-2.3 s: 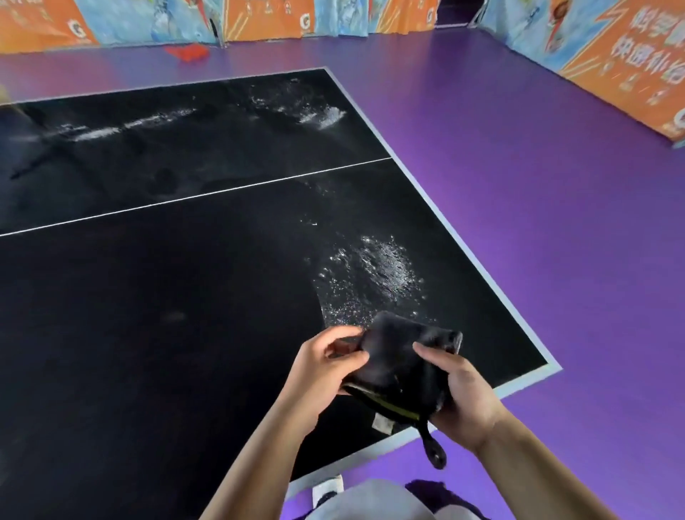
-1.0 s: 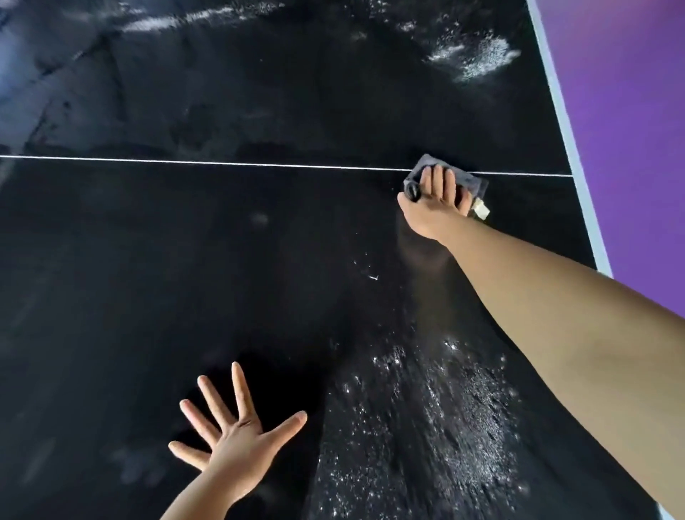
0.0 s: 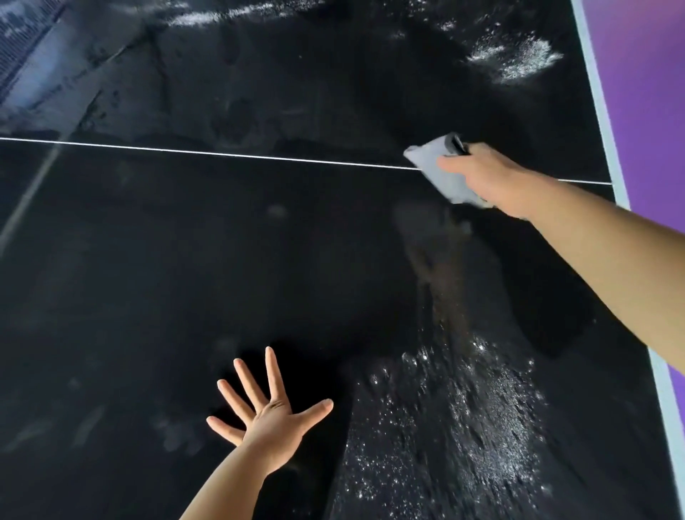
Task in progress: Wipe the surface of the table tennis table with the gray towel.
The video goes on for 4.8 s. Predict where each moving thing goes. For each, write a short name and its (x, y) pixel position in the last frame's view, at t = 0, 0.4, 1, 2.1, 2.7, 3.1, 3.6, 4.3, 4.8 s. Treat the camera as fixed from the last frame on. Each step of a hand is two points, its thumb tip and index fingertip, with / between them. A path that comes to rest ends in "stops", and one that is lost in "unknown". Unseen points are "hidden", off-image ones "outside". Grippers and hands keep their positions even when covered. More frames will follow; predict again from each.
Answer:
gray towel: (447, 172) (417, 216) (354, 506) outside (356, 348) (278, 505) outside hidden hidden
left hand: (335, 398)/(267, 351) (333, 397)/(268, 349) (304, 402)/(279, 359) outside outside outside outside unknown
right hand: (437, 159)/(430, 163) (383, 241)/(387, 208) outside/(320, 475) outside (323, 371)/(328, 334) outside/(241, 511) outside unknown

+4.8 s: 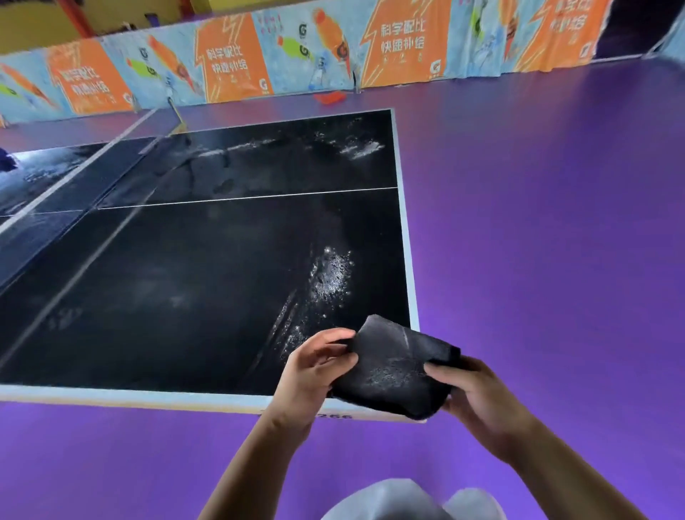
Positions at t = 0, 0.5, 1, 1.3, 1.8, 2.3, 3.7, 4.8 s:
gray towel: (393, 368) (482, 329) (464, 245) (439, 227) (379, 175) (381, 220) (376, 159) (313, 282)
left hand: (362, 359)/(359, 337) (459, 295)/(468, 274) (403, 274)/(390, 266) (406, 294)/(382, 279) (411, 285)/(378, 275) (410, 293)/(381, 292) (372, 280)/(346, 284) (374, 359)/(376, 392)
right hand: (420, 369)/(405, 356) (483, 312)/(457, 322) (460, 239)/(459, 242) (434, 219)/(436, 223) (386, 181)/(378, 177) (385, 235)/(374, 227) (370, 155)/(372, 163) (329, 290)/(305, 292)

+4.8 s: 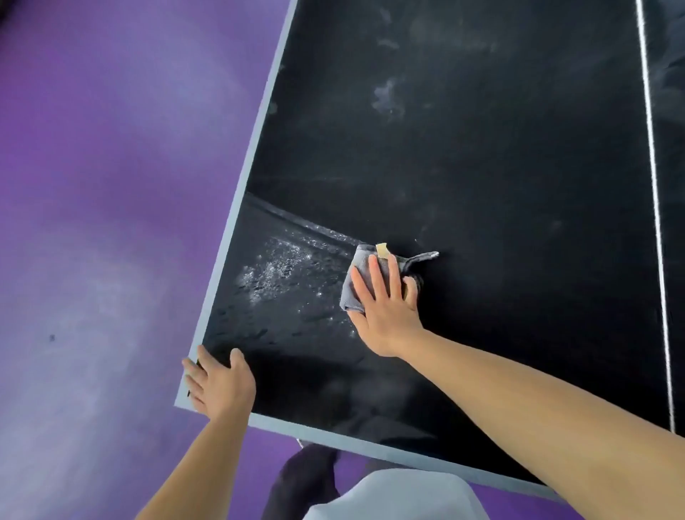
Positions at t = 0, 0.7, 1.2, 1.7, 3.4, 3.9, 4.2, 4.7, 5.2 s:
gray towel: (375, 279) (208, 236) (221, 241) (482, 200) hidden (204, 273) (359, 357) (569, 416) (348, 335)
left hand: (233, 356)/(200, 350) (215, 348)/(183, 355) (216, 346)/(185, 353) (220, 346)/(189, 352) unknown
right hand: (352, 304)/(358, 267) (183, 254)/(196, 248) (236, 222)/(209, 227) (471, 207)/(468, 205) unknown

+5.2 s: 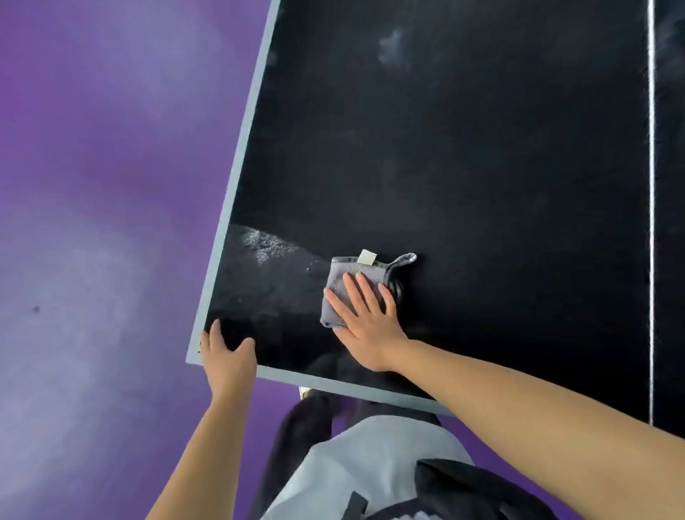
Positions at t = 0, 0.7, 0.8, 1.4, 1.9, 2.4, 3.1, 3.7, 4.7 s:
gray towel: (359, 289) (268, 242) (320, 258) (227, 251) (247, 296) (369, 312) (489, 239) (159, 313) (152, 266)
left hand: (244, 346)/(216, 320) (259, 383)/(233, 336) (255, 385)/(234, 337) (243, 385)/(239, 346) (217, 365)/(214, 355) (343, 320)/(350, 298) (305, 293)/(310, 279) (163, 341)/(168, 329) (145, 312)/(158, 303)
right hand: (335, 321)/(329, 285) (271, 217)/(246, 213) (324, 257)/(294, 234) (219, 282)/(200, 260) (251, 264)/(235, 280) (353, 296)/(345, 283) (490, 255)/(488, 255) (161, 323)/(165, 330) (169, 273)/(162, 278)

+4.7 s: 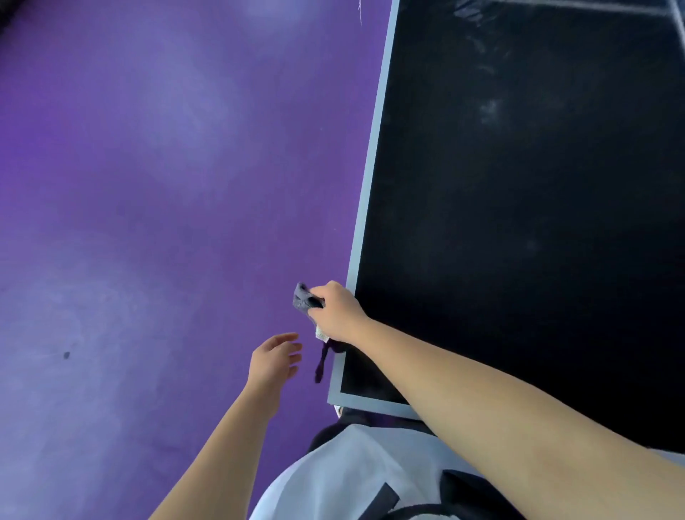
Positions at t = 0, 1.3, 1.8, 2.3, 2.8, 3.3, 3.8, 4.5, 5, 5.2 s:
gray towel: (308, 301) (532, 458) outside outside outside outside outside outside outside outside
left hand: (288, 348)/(298, 339) (519, 431)/(488, 392) outside outside outside outside outside outside outside outside
right hand: (319, 309)/(323, 313) (533, 437)/(542, 426) outside outside outside outside outside outside outside outside

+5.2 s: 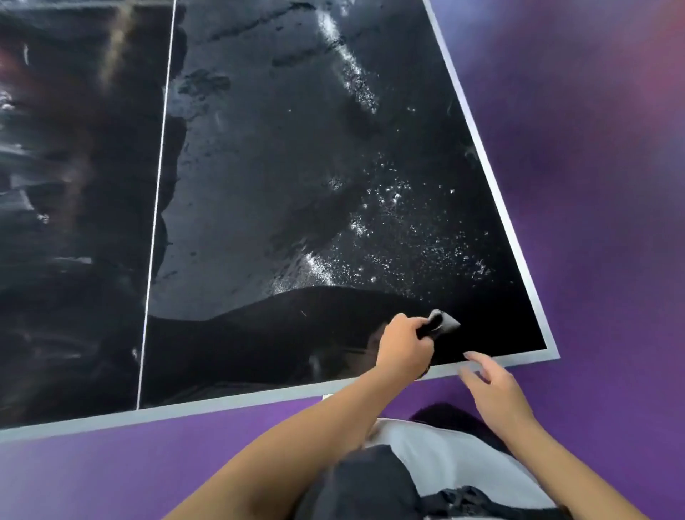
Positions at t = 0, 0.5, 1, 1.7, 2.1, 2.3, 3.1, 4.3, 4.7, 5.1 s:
gray towel: (437, 326) (278, 323) (580, 335) (495, 300) (339, 333) (173, 355) (425, 333) outside outside outside
left hand: (424, 336)/(436, 331) (281, 344)/(278, 330) (567, 344)/(582, 339) (501, 309)/(504, 287) (349, 331)/(342, 323) (183, 359)/(181, 351) (412, 351)/(419, 326) outside outside outside/(677, 89)
right hand: (461, 370)/(462, 354) (479, 330)/(473, 309) (630, 317)/(620, 299) (503, 310)/(493, 305) (375, 354)/(372, 337) (360, 331)/(358, 331) (492, 383)/(503, 343) outside outside outside

